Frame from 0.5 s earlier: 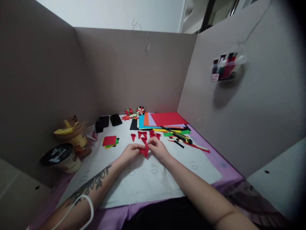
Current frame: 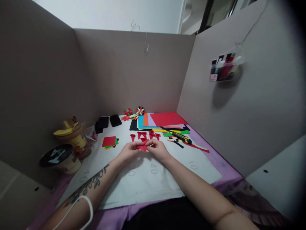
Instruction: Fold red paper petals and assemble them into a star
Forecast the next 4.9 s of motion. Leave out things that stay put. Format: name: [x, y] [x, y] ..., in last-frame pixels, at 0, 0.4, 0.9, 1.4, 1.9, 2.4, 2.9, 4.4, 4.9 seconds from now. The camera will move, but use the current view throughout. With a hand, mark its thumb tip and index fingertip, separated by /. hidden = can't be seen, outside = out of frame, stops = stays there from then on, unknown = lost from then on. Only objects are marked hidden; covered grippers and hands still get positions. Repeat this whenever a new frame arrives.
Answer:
left hand: [142, 152]/[145, 144] [142, 148]/[144, 145] [143, 148]/[143, 145] [142, 145]/[139, 146] [145, 149]/[143, 143] [141, 145]/[138, 139] [141, 145]/[141, 142] stops

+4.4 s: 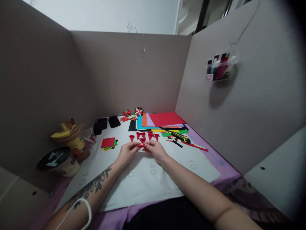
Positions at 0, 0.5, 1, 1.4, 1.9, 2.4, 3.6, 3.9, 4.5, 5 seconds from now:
red folded paper petal: [142, 146] [142, 146] [143, 150] [142, 150] [143, 150] stops
left hand: [139, 147]/[141, 145] [139, 146]/[140, 145] [139, 148]/[141, 148] [141, 149]/[142, 150] [141, 150]/[143, 149] [138, 150]/[142, 149] [140, 148]/[143, 147] [142, 150]/[143, 150] stops

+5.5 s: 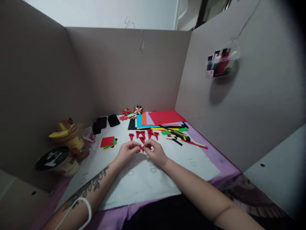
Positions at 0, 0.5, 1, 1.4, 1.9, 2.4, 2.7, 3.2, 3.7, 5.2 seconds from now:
left hand: [140, 148]/[141, 147] [141, 149]/[142, 150] [142, 149]/[142, 151] [141, 146]/[141, 148] [140, 146]/[140, 149] [141, 147]/[140, 145] [142, 150]/[139, 143] [142, 147]/[141, 150] [136, 142]/[135, 147] [137, 140]/[136, 142]
right hand: [145, 148]/[145, 147] [145, 149]/[144, 148] [145, 149]/[143, 149] [145, 147]/[144, 146] [143, 147]/[143, 145] [144, 146]/[145, 143] [144, 146]/[145, 143] [144, 146]/[145, 145] [146, 144]/[147, 141] [146, 145]/[147, 147]

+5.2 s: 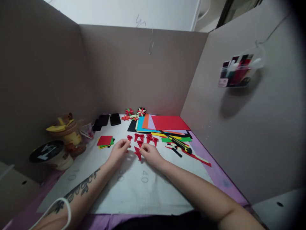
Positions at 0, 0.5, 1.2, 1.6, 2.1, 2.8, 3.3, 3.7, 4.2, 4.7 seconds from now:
red folded paper petal: [138, 153] [136, 152] [122, 146] [131, 152] [132, 155] [136, 154] stops
red folded paper petal: [140, 144] [140, 144] [140, 146] [135, 154] [134, 153] [142, 149] [139, 153] [139, 155] [141, 150] [141, 150]
left hand: [133, 145]/[132, 146] [135, 149]/[135, 152] [119, 143]/[118, 144] [130, 149]/[130, 149] [131, 150]/[131, 151] [134, 151]/[133, 150] [136, 152]/[133, 151] [135, 153]/[134, 152] stops
right hand: [141, 151]/[143, 154] [137, 153]/[138, 158] [145, 147]/[141, 147] [141, 157]/[134, 151] [142, 158]/[133, 154] [143, 149]/[144, 150] [143, 152]/[141, 156] [143, 154]/[142, 158] [146, 148]/[145, 151] [144, 149]/[144, 151]

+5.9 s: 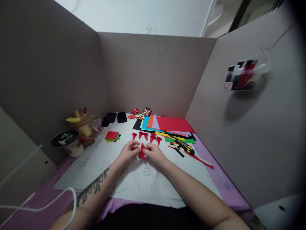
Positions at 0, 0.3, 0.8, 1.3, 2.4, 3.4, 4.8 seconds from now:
left hand: [142, 149]/[139, 145] [141, 148]/[139, 146] [141, 149]/[140, 150] [141, 149]/[138, 146] [140, 148]/[141, 147] stops

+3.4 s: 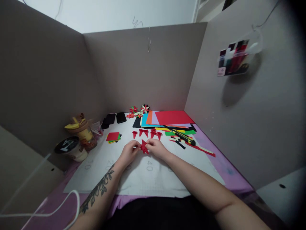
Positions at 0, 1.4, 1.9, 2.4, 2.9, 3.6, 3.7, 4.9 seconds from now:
red folded paper petal: [144, 148] [143, 146] [140, 152] [142, 152] [140, 151] [148, 141] [152, 139] [148, 141]
red folded paper petal: [145, 144] [143, 143] [142, 147] [144, 146] [143, 146] [149, 137] [154, 134] [150, 137]
left hand: [139, 148]/[141, 148] [141, 145]/[142, 147] [142, 144]/[138, 145] [141, 144]/[138, 141] [141, 145]/[139, 147] [141, 146]/[139, 144] [135, 135]/[134, 136] [134, 135]/[132, 133]
right hand: [147, 146]/[147, 148] [145, 146]/[147, 148] [142, 150]/[145, 152] [145, 147]/[148, 149] [144, 147]/[147, 151] [151, 138]/[153, 140] [155, 135]/[156, 137] [152, 138]/[153, 140]

